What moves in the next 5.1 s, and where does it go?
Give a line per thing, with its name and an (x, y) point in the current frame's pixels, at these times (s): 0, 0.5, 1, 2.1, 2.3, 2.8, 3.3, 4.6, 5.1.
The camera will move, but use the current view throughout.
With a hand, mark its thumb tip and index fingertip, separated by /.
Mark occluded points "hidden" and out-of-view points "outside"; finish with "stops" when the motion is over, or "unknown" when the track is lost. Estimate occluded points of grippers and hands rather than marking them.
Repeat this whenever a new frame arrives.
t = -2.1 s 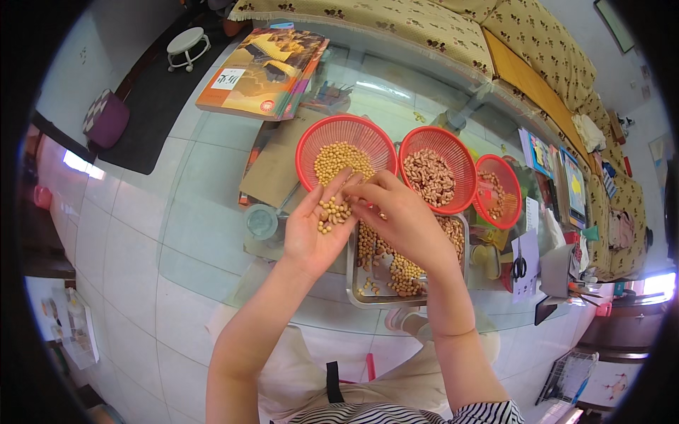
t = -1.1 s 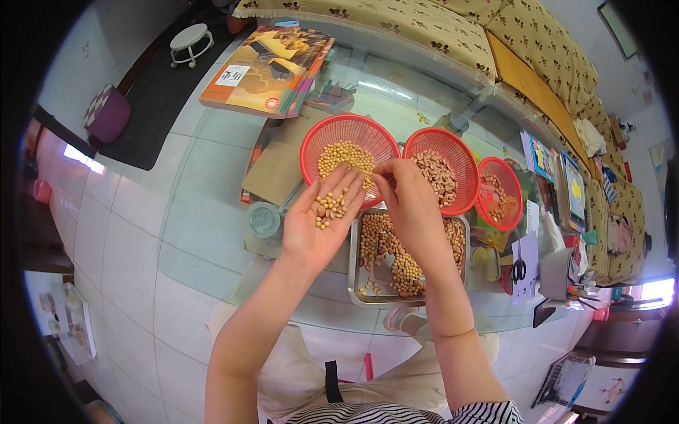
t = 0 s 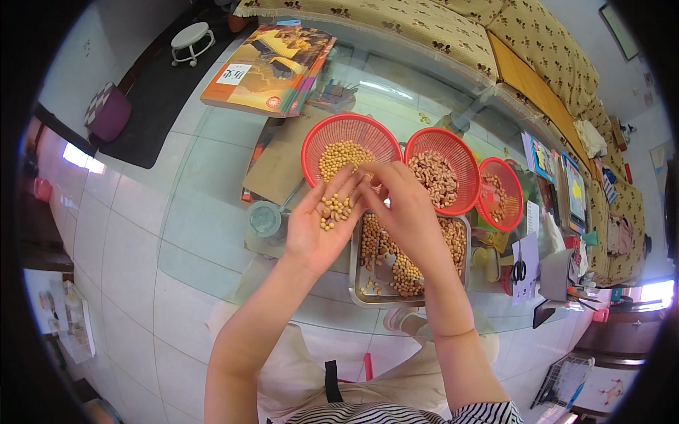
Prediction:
right hand: (364, 192)/(366, 175) (347, 220)/(347, 204) (352, 212)/(353, 201) (368, 187)/(375, 179) (377, 178)/(382, 168) (352, 212)/(351, 199) (352, 207)/(354, 188) (380, 193)/(382, 178) (464, 162)/(466, 155)

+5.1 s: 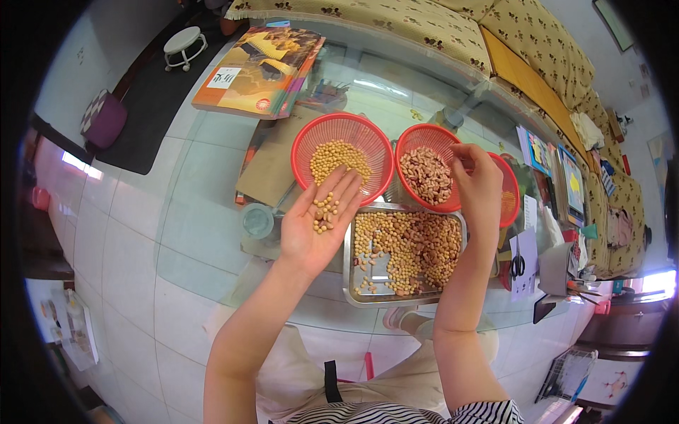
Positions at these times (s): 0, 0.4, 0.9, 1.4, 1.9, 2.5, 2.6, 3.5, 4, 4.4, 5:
right hand: (456, 157)/(458, 150) (458, 155)/(461, 145) (337, 231)/(325, 214) (451, 166)/(453, 157) (485, 163)/(490, 154) (337, 215)/(329, 193) (337, 212)/(330, 193) (348, 201)/(342, 188) (334, 210)/(329, 196) (346, 195)/(344, 183) (359, 183)/(355, 170)

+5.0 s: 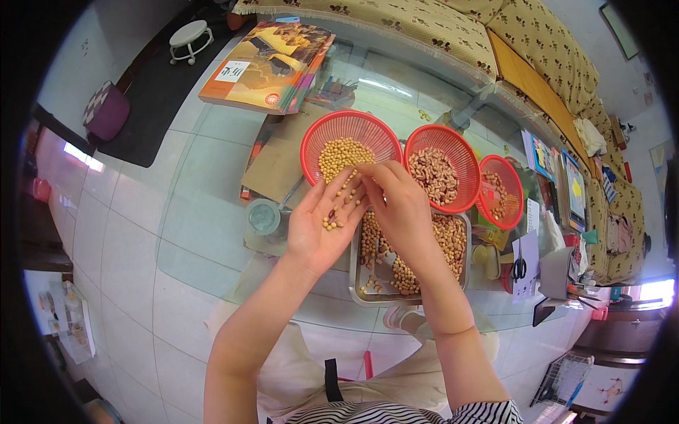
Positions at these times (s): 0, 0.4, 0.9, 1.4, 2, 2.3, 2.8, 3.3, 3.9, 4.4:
left hand: (319, 180)/(351, 169) (318, 178)/(349, 167) (315, 179)/(345, 166) (316, 178)/(345, 164) (311, 173)/(340, 161) (312, 174)/(341, 161) (314, 176)/(343, 162) (315, 174)/(340, 159) (321, 176)/(356, 166) (328, 178)/(355, 169)
right hand: (368, 181)/(365, 168) (358, 196)/(357, 185) (352, 200)/(354, 185) (430, 165)/(434, 153) (368, 212)/(355, 195) (372, 202)/(360, 177) (359, 215)/(340, 194) (359, 205)/(351, 182) (346, 217)/(343, 205) (428, 174)/(430, 167)

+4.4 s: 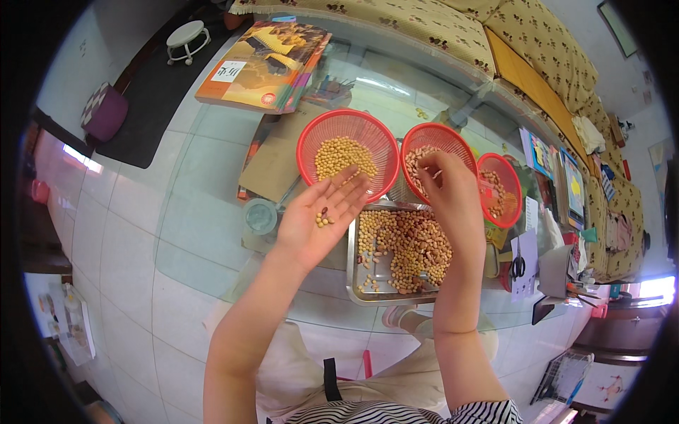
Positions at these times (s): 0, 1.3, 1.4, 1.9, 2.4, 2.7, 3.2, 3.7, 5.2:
handful of soybeans and peanuts: (323, 218) (325, 217) (325, 216) (334, 197) (341, 185) hidden hidden hidden hidden
left hand: (324, 178)/(351, 168) (312, 173)/(353, 165) (314, 173)/(354, 165) (315, 179)/(344, 167) (311, 176)/(347, 162) (308, 172)/(350, 165) (307, 168)/(350, 163) (303, 167)/(343, 165) (395, 252)/(398, 235)
right hand: (424, 172)/(426, 166) (335, 221)/(333, 207) (337, 218)/(335, 206) (432, 164)/(435, 157) (439, 165)/(437, 151) (361, 200)/(351, 183) (359, 192)/(364, 183) (444, 165)/(450, 162) (424, 258)/(430, 239)

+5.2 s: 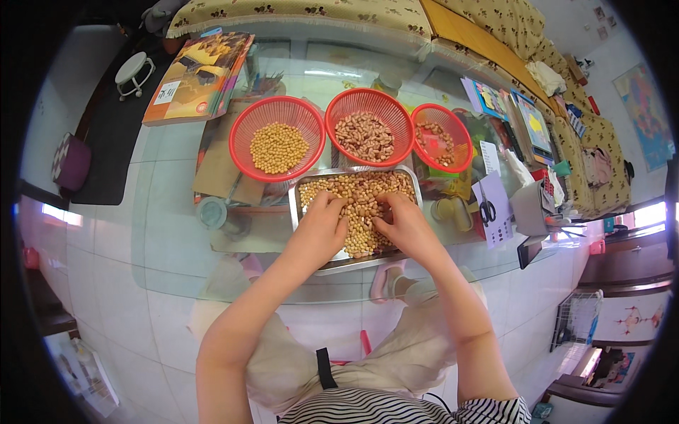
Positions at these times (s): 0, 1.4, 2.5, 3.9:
left hand: (344, 220)/(344, 202) (336, 198)/(352, 197) stops
right hand: (378, 220)/(381, 200) (371, 212)/(361, 196) (360, 214)/(365, 205) (353, 206)/(353, 197)

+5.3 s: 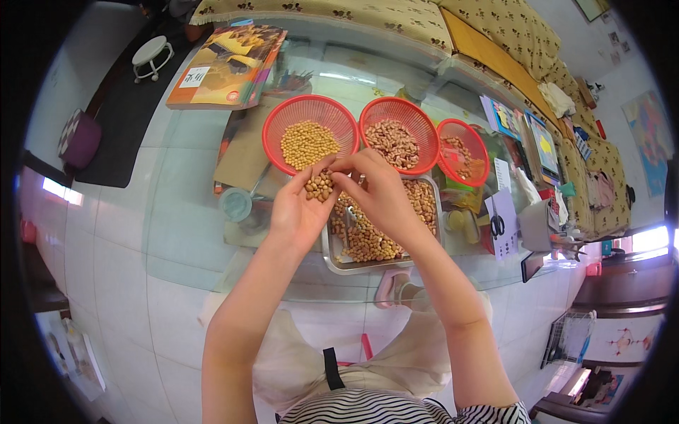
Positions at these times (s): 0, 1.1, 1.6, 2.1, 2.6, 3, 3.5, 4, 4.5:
handful of soybeans and peanuts: (319, 185) (355, 210) (362, 211) stops
left hand: (305, 167)/(328, 156) (345, 195)/(371, 187) (347, 194)/(371, 187) (351, 198)/(373, 192) stops
right hand: (344, 175)/(344, 165) (370, 234)/(365, 213) (460, 164)/(461, 157) (406, 192)/(400, 179) (382, 208)/(384, 199) (419, 172)/(420, 156) (384, 216)/(384, 205) (383, 216)/(382, 206) (392, 202)/(389, 187)

